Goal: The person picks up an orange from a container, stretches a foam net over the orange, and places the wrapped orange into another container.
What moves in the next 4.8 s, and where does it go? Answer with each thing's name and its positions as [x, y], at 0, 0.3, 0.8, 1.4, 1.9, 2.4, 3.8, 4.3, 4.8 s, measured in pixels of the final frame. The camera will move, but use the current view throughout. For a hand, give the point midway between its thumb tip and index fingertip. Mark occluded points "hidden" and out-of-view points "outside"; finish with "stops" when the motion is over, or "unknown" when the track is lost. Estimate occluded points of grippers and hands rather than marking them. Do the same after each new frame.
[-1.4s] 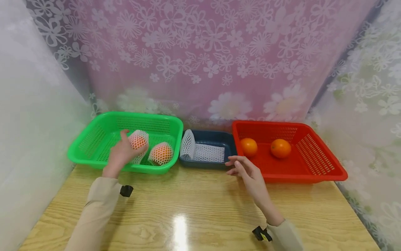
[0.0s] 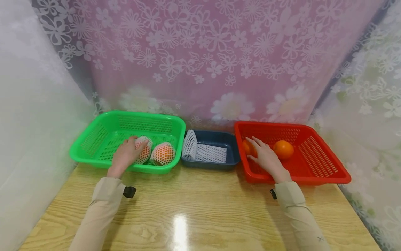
orange: [250, 148] [253, 149] [254, 152] [236, 149] [215, 165] [209, 182] [207, 190] stops
left hand: [147, 139] [144, 133] [161, 131] [203, 145] [219, 163] [214, 180] [213, 187] stops
right hand: [251, 148] [255, 150] [257, 150] [240, 147] [221, 165] [216, 179] [215, 152] [217, 147] [222, 144]

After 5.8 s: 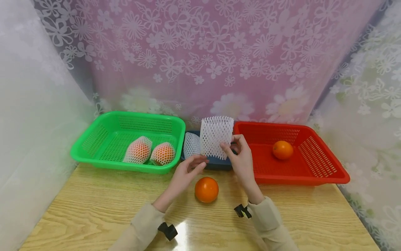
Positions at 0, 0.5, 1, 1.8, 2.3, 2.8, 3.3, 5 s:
orange: [206, 190] [206, 190] [206, 190] [206, 190] [206, 190] [206, 190] [204, 187] [204, 178]
white foam net: [216, 137] [209, 147] [203, 163] [203, 169] [209, 180] [206, 188] [204, 187] [204, 180]
left hand: [211, 161] [201, 154] [204, 157] [205, 164] [206, 170] [202, 176] [200, 175] [206, 169]
right hand: [229, 142] [218, 156] [218, 159] [217, 162] [225, 170] [220, 179] [216, 178] [219, 163]

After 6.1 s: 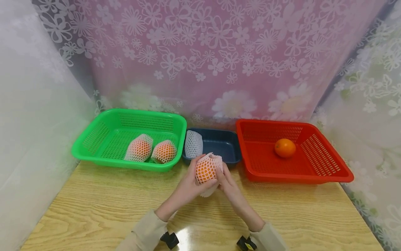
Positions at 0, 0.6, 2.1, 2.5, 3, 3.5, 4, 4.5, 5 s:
orange: [207, 172] [143, 130] [122, 145] [122, 145] [117, 147] stops
orange: [285, 148] [285, 148] [285, 147] [283, 148] [286, 161] [273, 149] [241, 157] [226, 167] [212, 171]
white foam net: [209, 173] [144, 132] [122, 144] [122, 145] [117, 146] stops
left hand: [214, 166] [150, 127] [128, 135] [128, 135] [122, 128] [152, 123] [221, 157] [235, 170] [220, 169]
right hand: [219, 162] [221, 166] [276, 145] [287, 145] [285, 155] [274, 141] [247, 144] [232, 156] [223, 165]

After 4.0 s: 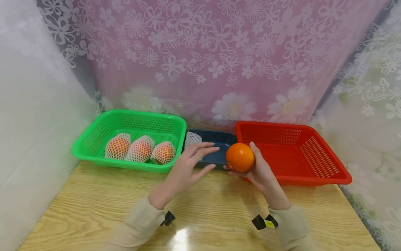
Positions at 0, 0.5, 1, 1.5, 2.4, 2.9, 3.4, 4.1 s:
orange: [240, 158] [226, 168] [212, 171] [207, 183] [207, 188] [208, 190] stops
left hand: [220, 157] [234, 171] [219, 170] [214, 182] stops
right hand: [246, 145] [231, 157] [222, 166] [215, 181] [216, 170] [211, 148] [202, 148] [207, 141]

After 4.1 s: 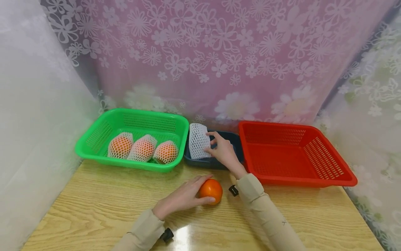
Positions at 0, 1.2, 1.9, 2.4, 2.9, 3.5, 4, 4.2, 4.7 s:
white foam net: [199, 142] [204, 152] [210, 178] [202, 181] [206, 181] [207, 192] [207, 194] [207, 193] [211, 185]
left hand: [218, 185] [198, 156] [207, 163] [210, 170] [206, 167] [205, 180] [202, 184] [201, 183] [206, 171]
right hand: [210, 141] [217, 156] [210, 168] [211, 171] [224, 169] [224, 184] [222, 183] [221, 182] [219, 170]

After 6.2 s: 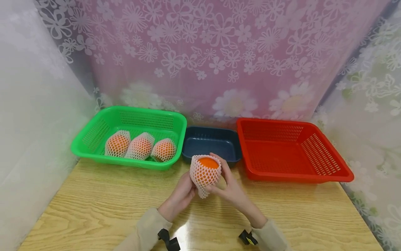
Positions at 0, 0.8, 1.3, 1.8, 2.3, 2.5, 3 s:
orange: [206, 171] [214, 168] [212, 173] [188, 154] [98, 123] [93, 131] [97, 137]
white foam net: [206, 175] [214, 170] [212, 172] [188, 154] [98, 122] [93, 130] [98, 136]
left hand: [205, 167] [218, 165] [219, 172] [194, 152] [104, 121] [99, 130] [100, 131]
right hand: [213, 166] [220, 163] [216, 168] [215, 165] [215, 174] stops

